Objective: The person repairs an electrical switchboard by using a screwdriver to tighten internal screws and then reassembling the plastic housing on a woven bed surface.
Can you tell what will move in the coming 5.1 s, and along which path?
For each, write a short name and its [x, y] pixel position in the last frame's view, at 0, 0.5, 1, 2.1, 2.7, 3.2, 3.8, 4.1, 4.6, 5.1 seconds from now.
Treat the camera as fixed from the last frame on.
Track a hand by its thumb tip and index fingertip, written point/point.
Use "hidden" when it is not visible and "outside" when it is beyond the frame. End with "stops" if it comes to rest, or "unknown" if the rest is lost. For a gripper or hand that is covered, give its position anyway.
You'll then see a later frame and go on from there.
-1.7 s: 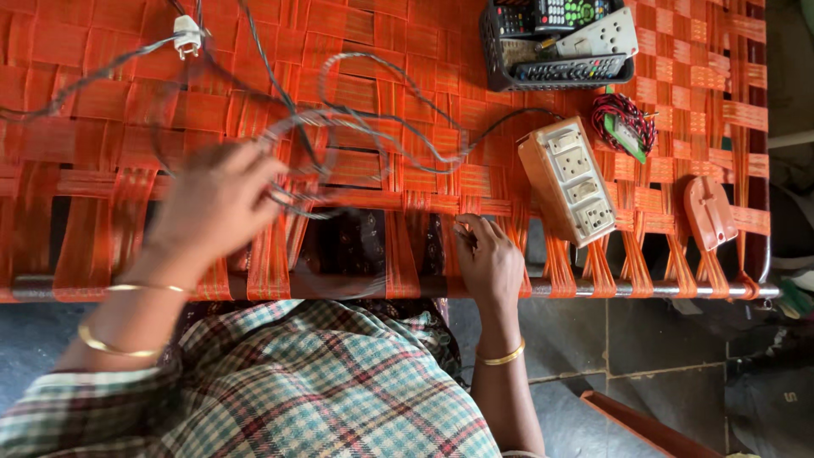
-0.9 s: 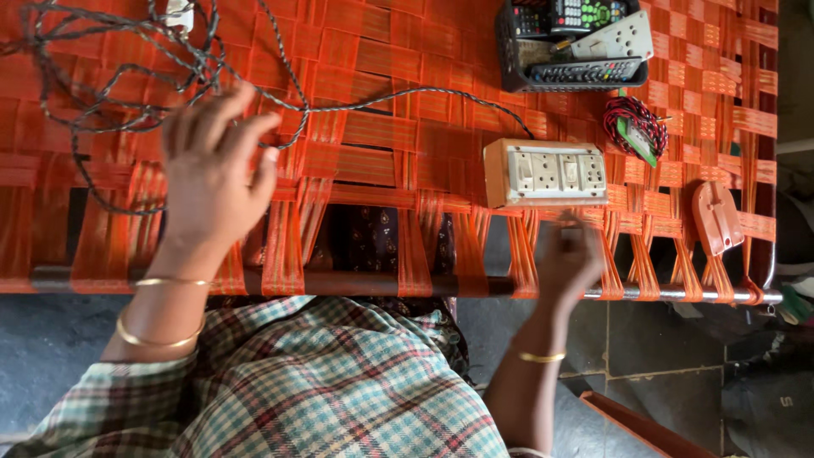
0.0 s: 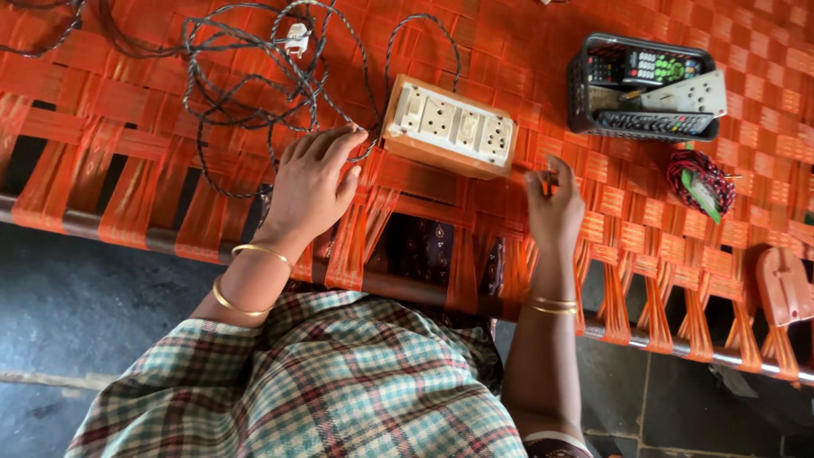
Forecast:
orange switchboard with white sockets: [450, 127] [450, 127] [450, 127] [453, 132] [450, 122] [455, 104] [466, 106] [448, 109] [439, 92] [434, 91]
yellow-handled screwdriver: [541, 179] [552, 187] [516, 161] [537, 165] [528, 108] [526, 106] [538, 123] [530, 114] [524, 93] [451, 122]
left hand: [355, 166]/[360, 133] [357, 173]/[365, 142] [361, 175]/[369, 146] [395, 98]/[391, 74] [403, 107]/[377, 79] [415, 118]/[385, 55] [426, 137]/[396, 53] [398, 93]/[388, 70] [386, 74]/[383, 69] [383, 74]/[379, 71]
right hand: [530, 171]/[551, 154] [562, 171]/[563, 166] [516, 176]/[521, 160] [526, 177]/[533, 161] [517, 120]/[512, 108] [516, 121]/[512, 112] [535, 117]/[539, 102] [523, 113]/[528, 98] [510, 110]/[522, 84] [446, 135]/[451, 108]

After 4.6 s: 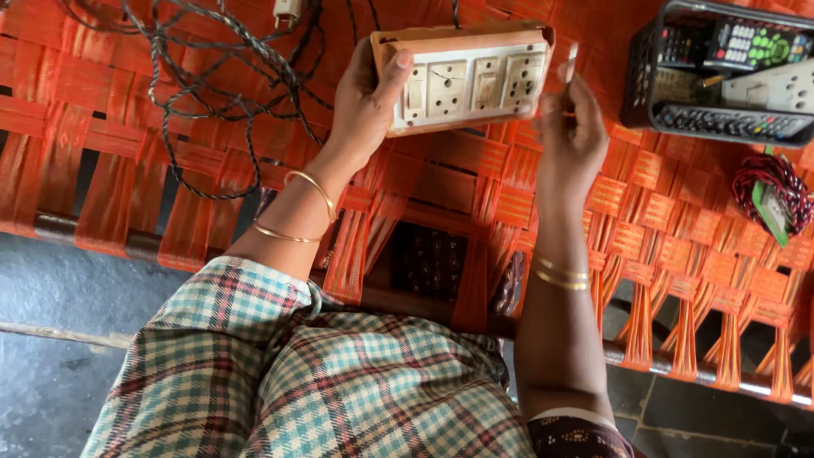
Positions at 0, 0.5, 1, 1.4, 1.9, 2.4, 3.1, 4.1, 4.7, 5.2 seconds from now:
orange switchboard with white sockets: [463, 80] [458, 79] [442, 51] [442, 41] [447, 51] [452, 56] [459, 54] [465, 50] stops
yellow-handled screwdriver: [567, 79] [476, 113] [458, 123] [435, 154] [430, 159] [436, 164] [447, 159] [453, 149] stops
left hand: [404, 58]/[404, 49] [401, 58]/[400, 52] [401, 55]/[379, 21] [404, 57]/[381, 12] [405, 63]/[388, 22] [404, 64]/[392, 20] [415, 75]/[402, 33] [414, 78]/[405, 35] [418, 67]/[406, 21] [419, 70]/[407, 25]
right hand: [548, 99]/[565, 68] [470, 129]/[477, 97] [459, 143]/[454, 124] [442, 137]/[414, 130] [444, 142]/[415, 135] [445, 143]/[427, 136] [459, 134]/[429, 127] [468, 136]/[439, 126] [463, 131]/[435, 118] [464, 128]/[438, 119]

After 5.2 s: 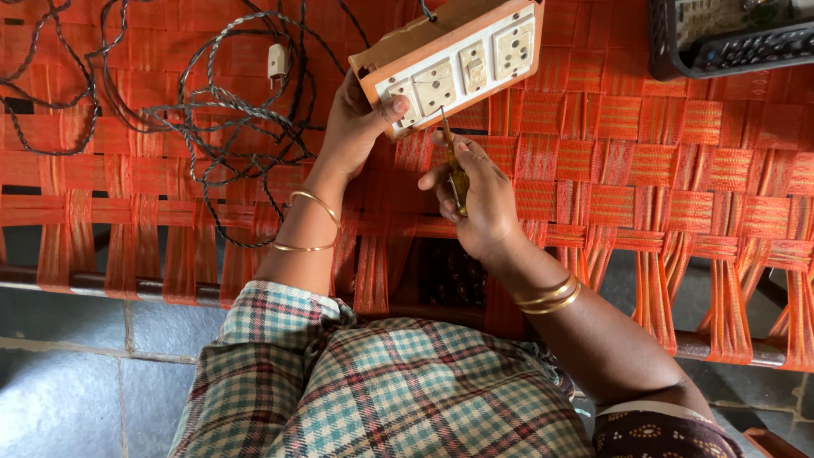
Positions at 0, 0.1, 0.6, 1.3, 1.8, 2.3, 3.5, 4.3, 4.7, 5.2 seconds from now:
orange switchboard with white sockets: [450, 64] [450, 63] [444, 53] [442, 53] [444, 57] [443, 56] [437, 60] stops
yellow-handled screwdriver: [453, 163] [452, 163] [466, 133] [467, 133] [458, 128] [458, 126] [464, 132] [455, 127] [460, 138] [461, 137]
left hand: [404, 102]/[393, 62] [405, 104]/[393, 62] [398, 98]/[384, 56] [399, 99]/[385, 61] [403, 103]/[386, 61] [402, 101]/[384, 61] [397, 100]/[381, 62] [420, 106]/[343, 35] [426, 110]/[352, 40] [425, 107]/[358, 43]
right hand: [464, 142]/[438, 140] [465, 141]/[442, 134] [455, 141]/[454, 110] [457, 135]/[458, 111] [468, 143]/[454, 119] [464, 132]/[462, 113] [466, 141]/[467, 125] [456, 142]/[458, 131] [450, 143]/[466, 131] [457, 138]/[468, 128]

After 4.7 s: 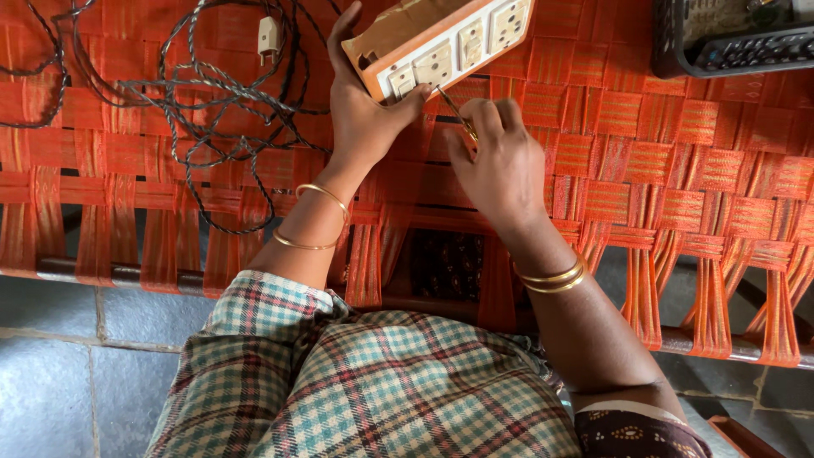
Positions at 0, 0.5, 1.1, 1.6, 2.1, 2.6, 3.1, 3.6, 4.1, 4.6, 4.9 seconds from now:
orange switchboard with white sockets: [443, 41] [441, 43] [443, 44] [441, 43] [443, 21] [444, 25] [443, 69] [451, 112] [456, 100] [449, 105] [450, 97]
yellow-handled screwdriver: [464, 121] [465, 120] [461, 111] [462, 113] [458, 102] [451, 133] hidden hidden hidden hidden [623, 346]
left hand: [428, 90]/[354, 9] [427, 87]/[360, 12] [429, 89]/[361, 12] [425, 87]/[359, 11] [428, 79]/[361, 1] [428, 79]/[370, 9] [411, 91]/[381, 48] [413, 125]/[392, 83] [419, 117]/[393, 72] [416, 124]/[393, 80] [413, 109]/[374, 57]
right hand: [454, 126]/[470, 114] [462, 121]/[473, 111] [465, 115]/[474, 110] [465, 114]/[473, 105] [469, 108]/[469, 97] [452, 142]/[461, 130] [706, 392]/[705, 383] [638, 333]/[649, 315] [608, 305]/[612, 287] [559, 304]/[552, 294] [594, 341]/[595, 328]

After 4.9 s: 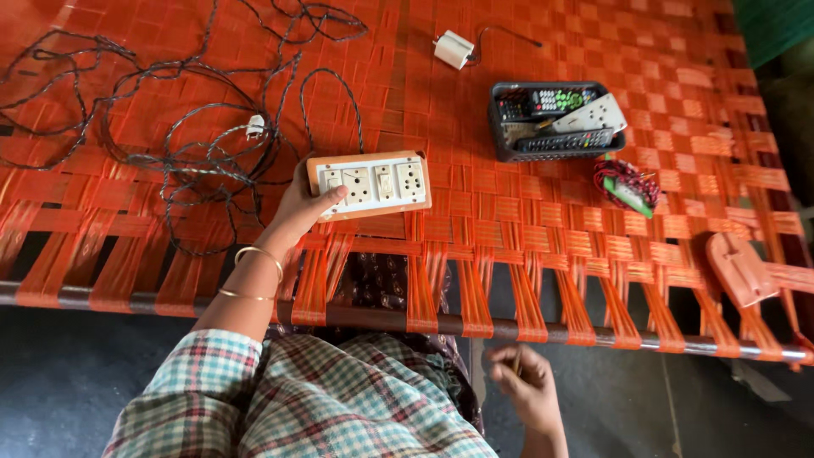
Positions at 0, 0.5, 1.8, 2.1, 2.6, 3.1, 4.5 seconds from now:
orange switchboard with white sockets: [370, 184] [374, 181] [383, 182] [389, 184] stops
yellow-handled screwdriver: [513, 365] [366, 303] [398, 191] [457, 164] [464, 160] [458, 155] [453, 154]
left hand: [345, 189]/[315, 158] [347, 184]/[326, 158] [318, 155]/[342, 159] [339, 170]/[345, 157] [349, 176]/[346, 145] [362, 191]/[346, 143] [348, 174]/[347, 158]
right hand: [493, 365]/[492, 355] [368, 307]/[381, 301] [387, 198]/[393, 201] [447, 171]/[455, 176] [462, 159]/[447, 162] [457, 156]/[442, 160] [454, 156]/[441, 165]

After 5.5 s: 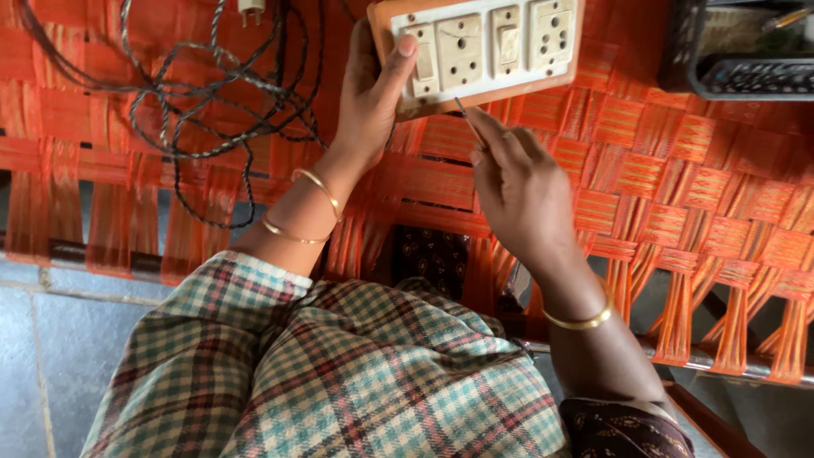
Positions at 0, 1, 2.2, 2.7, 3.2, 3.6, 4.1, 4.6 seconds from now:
orange switchboard with white sockets: [478, 48] [477, 51] [488, 47] [499, 58] [500, 62] [499, 61] [504, 70] [505, 74]
yellow-handled screwdriver: [476, 130] [477, 132] [489, 129] [500, 137] [499, 137] [504, 140] [620, 157] [626, 95]
left hand: [406, 51]/[398, 15] [433, 70]/outside [457, 128]/[464, 38] [455, 141]/[457, 49] [453, 140]/[462, 61] [453, 145]/[461, 71] [463, 140]/[466, 104] [462, 150]/[460, 23]
right hand: [480, 153]/[477, 108] [474, 139]/[476, 104] [487, 152]/[491, 100] [523, 164]/[497, 113] [525, 165]/[493, 119] [538, 159]/[494, 129] [691, 170]/[597, 149] [635, 142]/[642, 71]

